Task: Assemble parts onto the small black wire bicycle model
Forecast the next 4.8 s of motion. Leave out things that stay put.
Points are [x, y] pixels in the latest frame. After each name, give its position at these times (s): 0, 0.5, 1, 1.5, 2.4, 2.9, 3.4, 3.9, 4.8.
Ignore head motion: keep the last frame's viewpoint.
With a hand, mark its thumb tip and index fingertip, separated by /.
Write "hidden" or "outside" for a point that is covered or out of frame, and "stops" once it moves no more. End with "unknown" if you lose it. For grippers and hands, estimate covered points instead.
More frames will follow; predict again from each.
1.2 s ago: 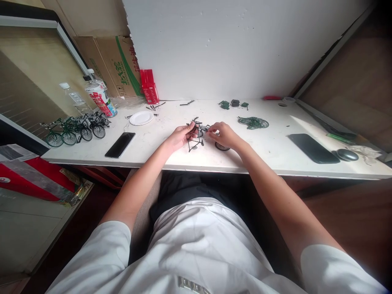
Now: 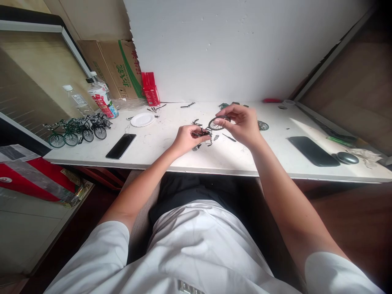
small black wire bicycle frame: [202, 135] [203, 136] [202, 136] [199, 134] [208, 124] [202, 127] [197, 126] [196, 128] [197, 130]
small black spoked wheel: [216, 124] [210, 126] [209, 127] [203, 131] [209, 127] [205, 132] stops
left hand: [213, 137]/[206, 135] [216, 139]/[205, 139] [215, 140]/[205, 140] [209, 137]/[202, 138] [200, 117]/[211, 133] [200, 128]/[202, 130] [200, 129]/[201, 130] [201, 131]/[200, 132] [197, 124]/[198, 136]
right hand: [210, 123]/[216, 117] [207, 123]/[212, 120] [203, 127]/[207, 124] [199, 135]/[197, 132] [212, 124]/[206, 124] [208, 131]/[198, 130] [214, 121]/[205, 127] [202, 133]/[204, 134] [204, 130]/[207, 132]

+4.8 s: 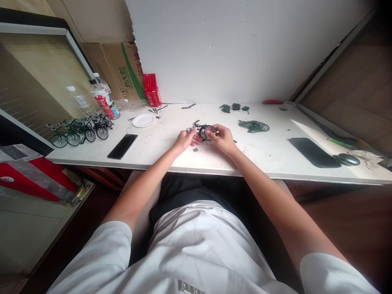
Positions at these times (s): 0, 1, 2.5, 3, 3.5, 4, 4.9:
small black spoked wheel: [205, 133] [206, 133] [210, 130] [212, 132] [213, 138] [212, 141] [212, 143]
left hand: [198, 125]/[199, 137] [198, 127]/[196, 135] [203, 133]/[189, 139] [202, 133]/[188, 138] [202, 133]/[189, 139] [201, 134]/[192, 139] [205, 134]/[201, 132]
right hand: [205, 131]/[208, 133] [206, 130]/[208, 132] [206, 130]/[208, 131] [212, 126]/[213, 129] [217, 122]/[218, 133] [209, 127]/[210, 131] [207, 128]/[208, 133]

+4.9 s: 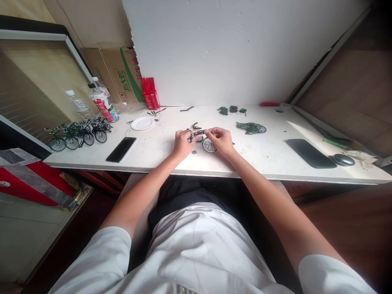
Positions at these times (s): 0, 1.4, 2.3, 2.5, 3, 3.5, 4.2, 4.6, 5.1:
small black spoked wheel: [209, 145] [207, 147] [208, 148] [207, 143] [208, 130] [204, 132] [196, 127] stops
left hand: [203, 136]/[199, 134] [202, 139]/[201, 136] [201, 139]/[203, 135] [202, 136]/[201, 133] [196, 129]/[194, 129] [200, 134]/[198, 130] [193, 129]/[190, 129] stops
right hand: [204, 130]/[206, 135] [203, 134]/[204, 135] [202, 136]/[203, 137] [207, 129]/[206, 132] [212, 127]/[213, 123] [207, 129]/[210, 127] [203, 141]/[203, 144] [203, 147]/[206, 147] [207, 140]/[206, 142]

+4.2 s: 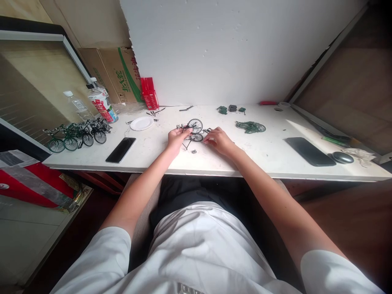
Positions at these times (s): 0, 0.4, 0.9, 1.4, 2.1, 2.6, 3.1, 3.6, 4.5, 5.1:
right hand: [203, 141]/[203, 143] [203, 146]/[206, 146] [206, 140]/[206, 141] [208, 140]/[203, 141] [207, 141]/[206, 143] [205, 141]/[207, 142] [204, 142]/[204, 143] [208, 142]/[207, 145] [204, 131]/[205, 134] [199, 138]/[201, 139]

